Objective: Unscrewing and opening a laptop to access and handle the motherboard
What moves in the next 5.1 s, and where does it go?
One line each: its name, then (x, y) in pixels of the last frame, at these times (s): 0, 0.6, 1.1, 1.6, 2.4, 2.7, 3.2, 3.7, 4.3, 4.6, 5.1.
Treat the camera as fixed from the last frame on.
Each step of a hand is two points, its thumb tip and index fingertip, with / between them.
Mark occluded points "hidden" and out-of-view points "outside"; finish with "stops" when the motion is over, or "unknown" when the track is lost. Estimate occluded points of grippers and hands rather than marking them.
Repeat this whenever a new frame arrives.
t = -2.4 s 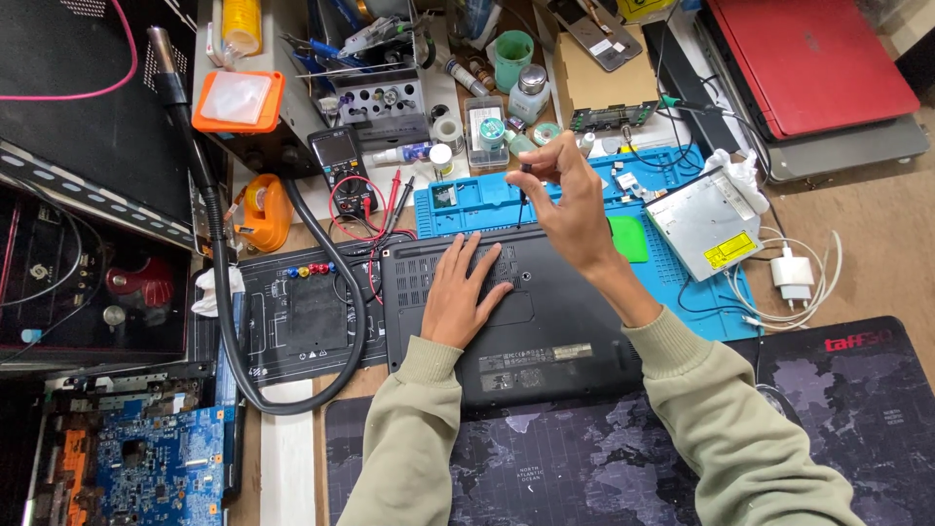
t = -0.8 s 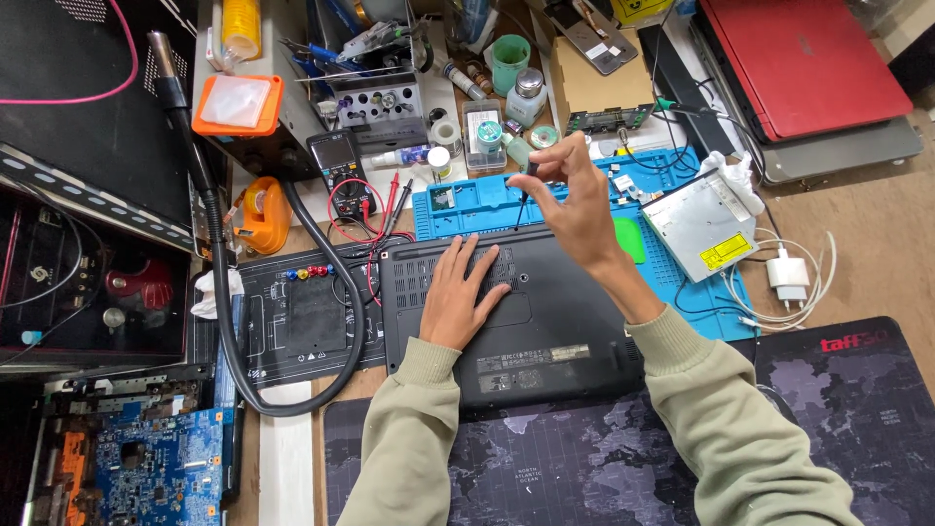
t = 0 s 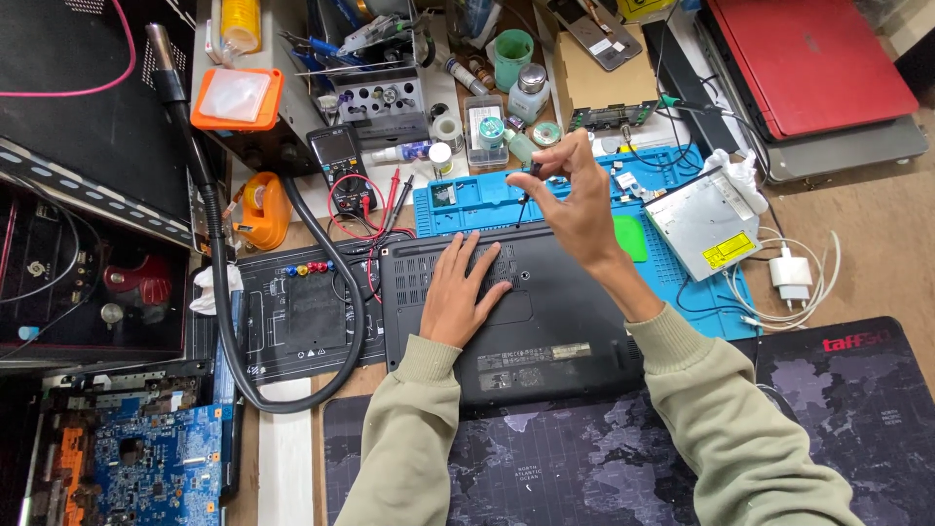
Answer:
black precision screwdriver: (526, 190) (522, 187) (531, 188) (578, 179) (641, 341) (641, 339) (632, 311) (579, 292) stops
left hand: (508, 283)/(497, 246) (508, 283)/(497, 246) (508, 283)/(497, 247) (486, 299)/(472, 267) (419, 340)/(420, 323) (421, 350)/(424, 334) (415, 353)/(416, 338) (434, 250)/(430, 245) (444, 219)/(443, 214) stops
right hand: (516, 177)/(541, 157) (516, 175)/(521, 152) (525, 173)/(545, 148) (576, 174)/(614, 134) (623, 290)/(607, 302) (622, 285)/(610, 300) (619, 263)/(602, 283) (608, 259)/(593, 266) stops

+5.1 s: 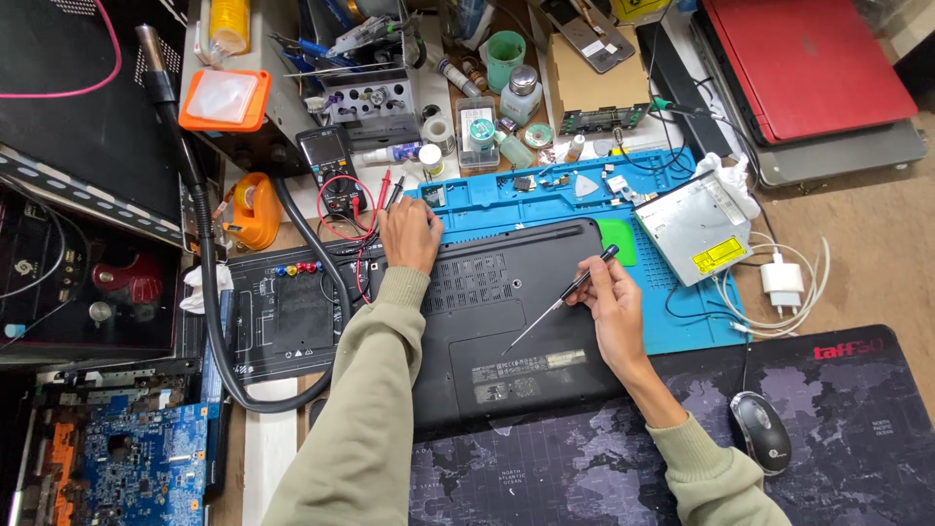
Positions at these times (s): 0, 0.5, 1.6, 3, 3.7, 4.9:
black precision screwdriver: (565, 295) (562, 284) (531, 273) (532, 277) (531, 278) (494, 295)
black upside-down laptop: (504, 323) (504, 323) (504, 323) (504, 323) (504, 323) (490, 337)
left hand: (432, 220)/(428, 223) (442, 271)/(435, 275) (449, 288)/(451, 286) (446, 286)/(451, 300) (449, 288)/(454, 298) (351, 348)/(363, 325)
right hand: (597, 264)/(582, 268) (605, 262)/(590, 263) (565, 272)/(568, 262) (564, 272)/(566, 265) (562, 272)/(564, 264) (511, 285)/(540, 246)

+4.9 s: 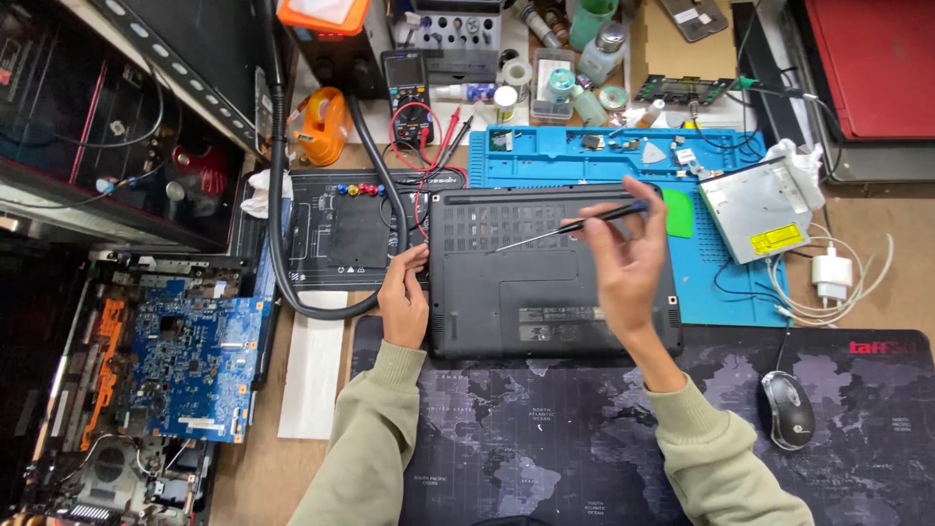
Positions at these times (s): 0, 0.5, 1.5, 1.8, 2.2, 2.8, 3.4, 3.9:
black precision screwdriver: (573, 226) (433, 285) (420, 287) (413, 288) stops
right hand: (592, 219)/(630, 184) (439, 289)/(446, 265) (421, 309)/(423, 290) (414, 309)/(411, 295) (408, 301)/(399, 294) (410, 301)/(401, 296) (418, 300)/(411, 298) (423, 301)/(404, 297)

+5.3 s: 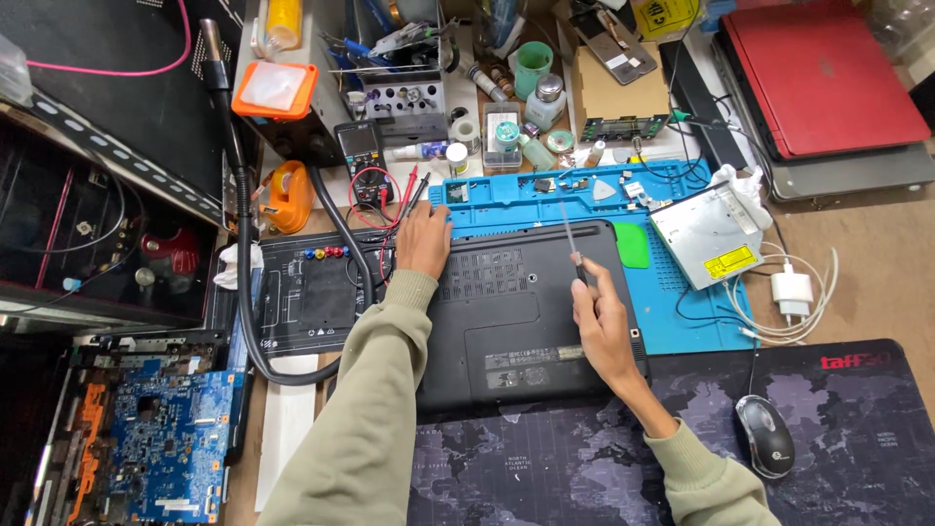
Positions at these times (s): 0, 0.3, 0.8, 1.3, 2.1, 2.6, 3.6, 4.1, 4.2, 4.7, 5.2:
black precision screwdriver: (574, 253) (570, 264) (567, 263) (566, 263) (539, 285) (524, 297) stops
left hand: (449, 223)/(445, 216) (450, 221)/(445, 217) (453, 217)/(448, 218) (449, 220)/(446, 221) (482, 254)/(477, 251) (461, 260)/(453, 255) (467, 261)/(458, 255) (469, 263)/(461, 253) (470, 263)/(462, 253) (471, 265)/(461, 249) (463, 258)/(470, 256)
right hand: (581, 288)/(572, 260) (577, 286)/(570, 262) (575, 286)/(567, 264) (574, 287)/(566, 265) (546, 306)/(543, 295) (535, 315)/(531, 300) (538, 311)/(529, 305) stops

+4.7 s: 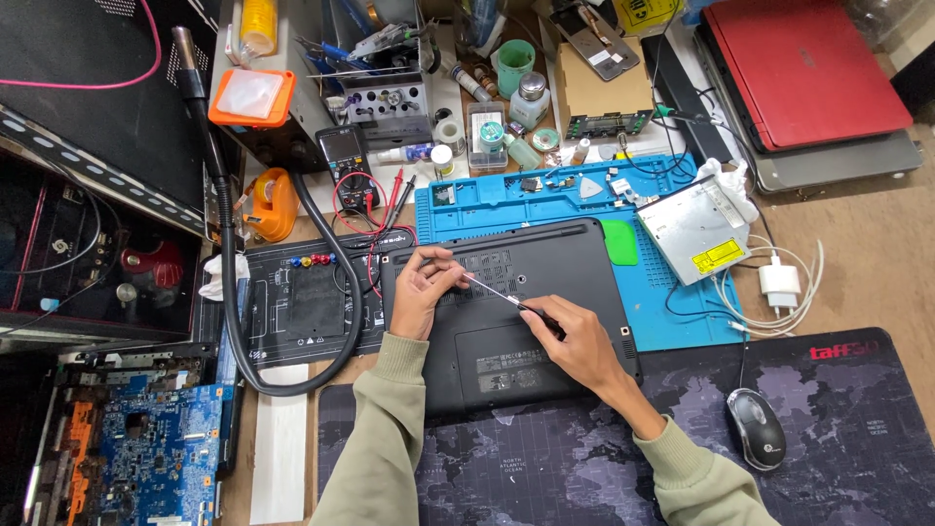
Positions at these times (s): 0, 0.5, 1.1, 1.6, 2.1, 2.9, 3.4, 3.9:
black precision screwdriver: (516, 304) (517, 301) (516, 303) (516, 301) (517, 302) (512, 293) (560, 266) (550, 228)
left hand: (460, 269)/(449, 253) (451, 262)/(458, 260) (451, 261)/(459, 266) (453, 263)/(460, 265) (457, 265)/(463, 263) (449, 266)/(452, 271) (491, 305)/(489, 273) (485, 356)/(475, 319)
right hand: (527, 312)/(519, 306) (529, 307)/(519, 303) (528, 309)/(520, 304) (527, 309)/(520, 305) (529, 309)/(520, 305) (532, 309)/(528, 299) (570, 280)/(567, 274) (573, 243)/(578, 229)

